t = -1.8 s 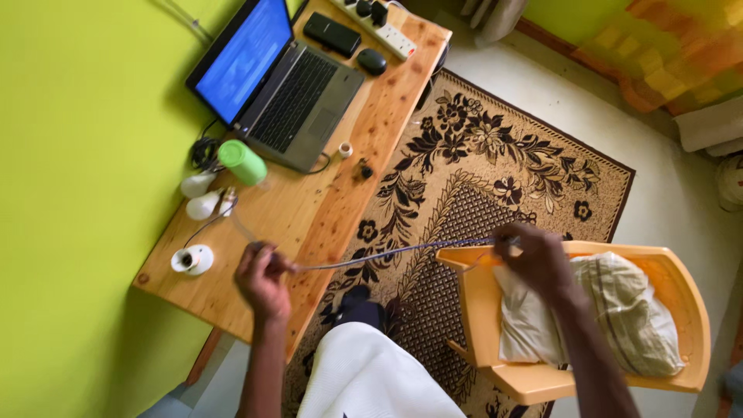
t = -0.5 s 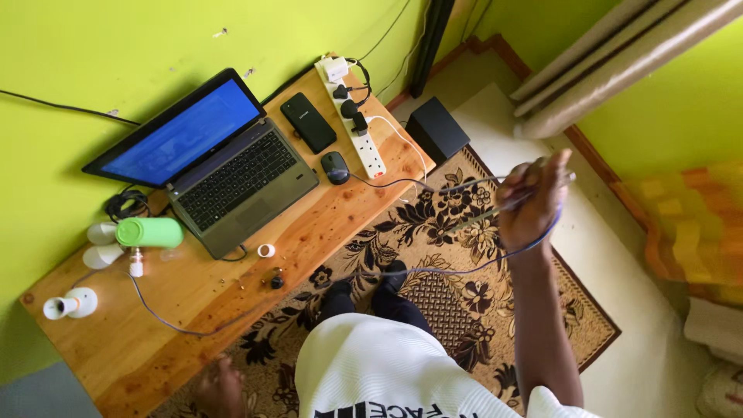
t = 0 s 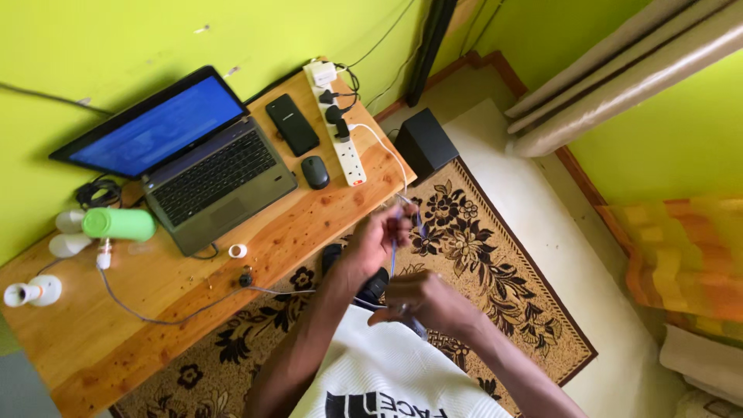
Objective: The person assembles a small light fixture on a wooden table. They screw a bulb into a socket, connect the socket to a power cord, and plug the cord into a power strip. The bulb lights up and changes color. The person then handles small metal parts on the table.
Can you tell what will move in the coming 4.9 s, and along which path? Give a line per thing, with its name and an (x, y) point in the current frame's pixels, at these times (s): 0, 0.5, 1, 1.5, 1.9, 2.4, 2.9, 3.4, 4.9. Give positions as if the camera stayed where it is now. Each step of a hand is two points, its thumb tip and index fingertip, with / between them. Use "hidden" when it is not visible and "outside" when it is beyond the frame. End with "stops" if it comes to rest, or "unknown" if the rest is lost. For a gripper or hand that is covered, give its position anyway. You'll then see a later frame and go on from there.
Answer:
thin purple electrical wire: (313, 293) (255, 273) (213, 263) (346, 163) (172, 254) (167, 250) (164, 258) (177, 252) (173, 267)
clear-handled tester screwdriver: (409, 319) (399, 282) (435, 179) (387, 164) (364, 183) (379, 169) (355, 175) (302, 121) (322, 135)
left hand: (395, 200)/(415, 209) (348, 125)/(368, 129) (329, 167)/(339, 185) (327, 179)/(335, 201) (339, 181)/(344, 200) (340, 162)/(339, 157) (359, 170)/(356, 158) (302, 127)/(297, 119) (321, 149)/(317, 140)
right hand: (376, 317)/(394, 309) (372, 282)/(368, 265) (419, 170)/(408, 173) (362, 152)/(361, 164) (351, 162)/(347, 171) (369, 154)/(362, 157) (368, 151)/(362, 154) (368, 144)/(368, 147) (356, 154)/(357, 156)

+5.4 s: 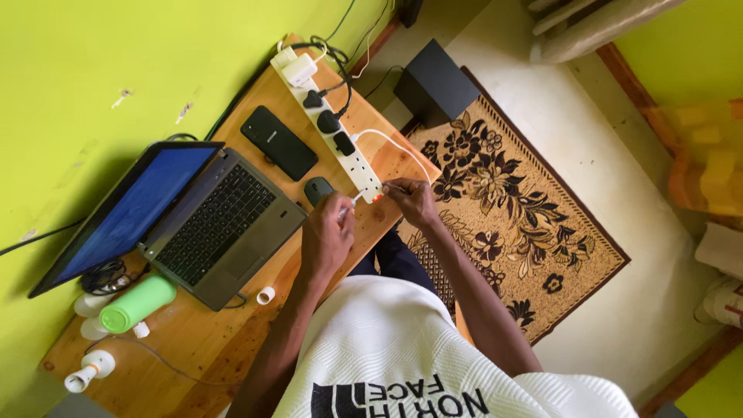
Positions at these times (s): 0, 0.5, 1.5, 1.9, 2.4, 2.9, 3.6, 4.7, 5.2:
thin purple electrical wire: (226, 384) (232, 383) (231, 390) (232, 392) (236, 391) (239, 389) stops
clear-handled tester screwdriver: (348, 206) (334, 214) (333, 214) (331, 217) (334, 218) stops
left hand: (353, 213)/(348, 207) (331, 218)/(328, 219) (331, 223)/(328, 214) stops
right hand: (385, 189)/(386, 185) (387, 188)/(387, 186) (388, 193)/(389, 186) (399, 195)/(390, 184) (405, 184)/(390, 179) (409, 183)/(407, 183) (400, 192)/(403, 193) (392, 188)/(396, 187) (389, 188)/(394, 190)

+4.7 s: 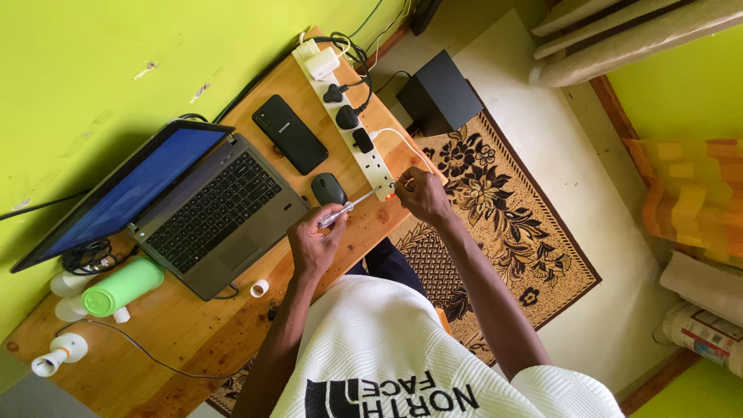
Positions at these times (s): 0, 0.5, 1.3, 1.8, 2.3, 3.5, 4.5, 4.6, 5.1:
thin purple electrical wire: (230, 375) (231, 377) (229, 376) (230, 374) (230, 374) (232, 368) (233, 369) (227, 360) (227, 360)
clear-handled tester screwdriver: (345, 209) (345, 209) (347, 209) (347, 207) (351, 210) (342, 214) (347, 224) (349, 222) (352, 214)
left hand: (342, 217)/(341, 207) (343, 217)/(341, 207) (343, 218)/(341, 206) (343, 217)/(341, 206) (351, 220)/(349, 206) (343, 225)/(338, 213) (344, 240)/(336, 238) stops
right hand: (399, 186)/(401, 186) (395, 185)/(399, 188) (388, 177)/(391, 182) (391, 174)/(399, 183) (393, 175)/(398, 177) (391, 179)/(394, 170) (415, 195)/(416, 193) (394, 213)/(394, 209) (369, 214)/(374, 212)

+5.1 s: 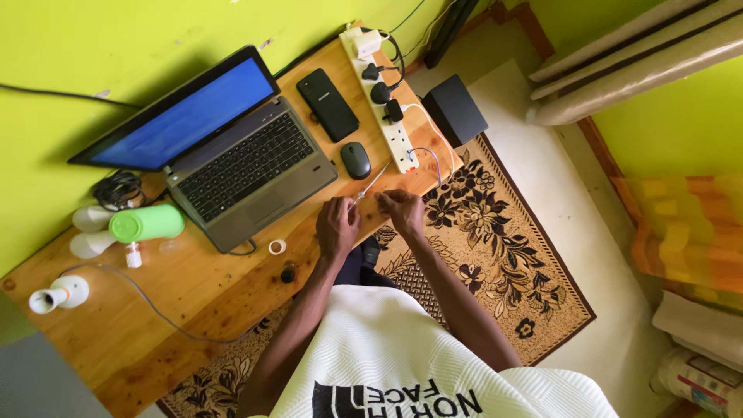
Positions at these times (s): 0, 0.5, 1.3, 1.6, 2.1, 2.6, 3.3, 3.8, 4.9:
clear-handled tester screwdriver: (365, 190) (372, 186) (185, 299) (161, 291) (164, 298) stops
small narrow blue-light bulb: (132, 255) (132, 255) (132, 255) (132, 255) (119, 241) (106, 228) (47, 305) (17, 299) (41, 284)
left hand: (356, 208)/(351, 206) (353, 224)/(351, 214) (169, 344)/(161, 338) (151, 328)/(143, 324) (140, 330)/(129, 322) (101, 327)/(102, 315) (51, 325)/(41, 310) (30, 301)/(24, 287) (53, 275)/(32, 290)
right hand: (380, 194)/(383, 195) (370, 201)/(370, 197) (203, 284)/(210, 280) (190, 274)/(196, 265) (102, 221)/(88, 205) (122, 230)/(134, 214) (100, 294)/(97, 292) (81, 296)/(78, 290) (113, 292)/(110, 288)

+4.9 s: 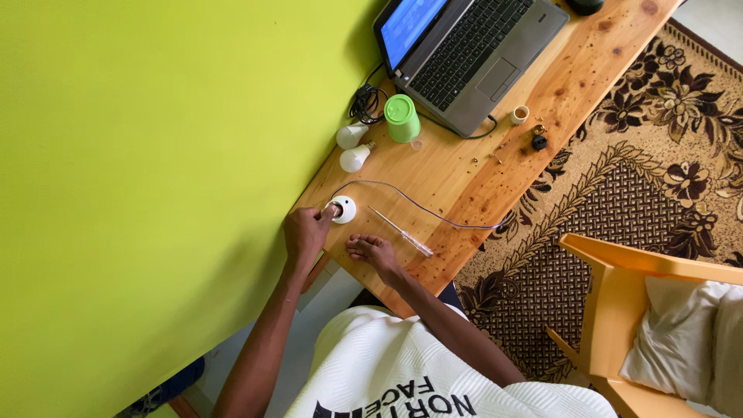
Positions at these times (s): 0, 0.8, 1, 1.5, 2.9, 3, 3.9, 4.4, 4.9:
small narrow blue-light bulb: (332, 210) (331, 214) (332, 212) (323, 221) (316, 235) (315, 237) (371, 187) (363, 185) (367, 192)
round white LED bulb: (354, 158) (354, 158) (354, 158) (354, 158) (354, 158) (354, 158) (354, 158) (328, 183) (302, 248)
left hand: (334, 206)/(317, 227) (333, 217)/(323, 218) (332, 217)/(323, 214) (307, 231)/(302, 227) (308, 245)/(305, 232) (310, 244)/(304, 232) (334, 199)/(321, 191) (335, 195)/(314, 180) (313, 256)/(293, 237)
right hand: (358, 239)/(351, 239) (359, 239)/(353, 238) (361, 240)/(355, 239) (368, 236)/(364, 232) (351, 277)/(351, 274) (352, 275)/(352, 273) (366, 189)/(373, 192) (362, 186)/(372, 182) (342, 221)/(344, 216)

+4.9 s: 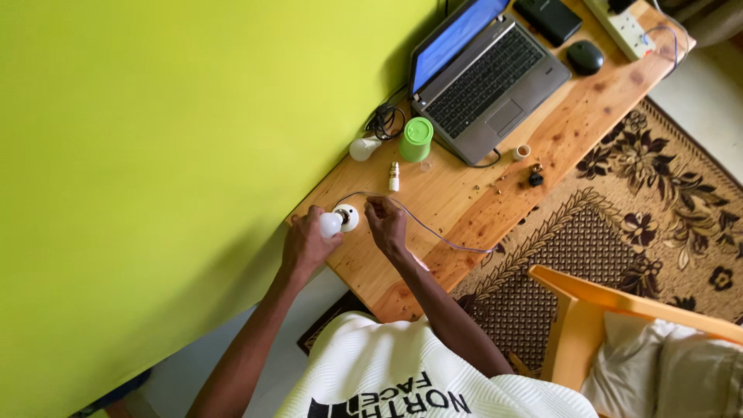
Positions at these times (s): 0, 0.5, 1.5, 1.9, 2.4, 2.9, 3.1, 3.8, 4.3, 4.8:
clear-handled tester screwdriver: (419, 261) (419, 261) (419, 261) (419, 261) (419, 261) (419, 261) (419, 261) (419, 261) (388, 259) (372, 257)
green plastic cup: (416, 139) (416, 139) (416, 139) (401, 148) (382, 154) (327, 233) (326, 233) (318, 227) stops
left hand: (339, 233)/(322, 212) (332, 237)/(326, 212) (317, 236)/(337, 217) (310, 260)/(310, 208) (298, 271)/(275, 234) (331, 256)/(306, 224) (332, 251)/(311, 224) (319, 257)/(303, 236) (359, 277)/(356, 269) (380, 268)/(375, 277)
right hand: (367, 204)/(368, 201) (372, 208)/(373, 203) (357, 220)/(358, 215) (391, 158)/(420, 134) (363, 178)/(383, 141) (321, 253)/(323, 213) (325, 253)/(328, 214) (345, 266)/(350, 243) (395, 278)/(405, 265) (378, 293)/(383, 281)

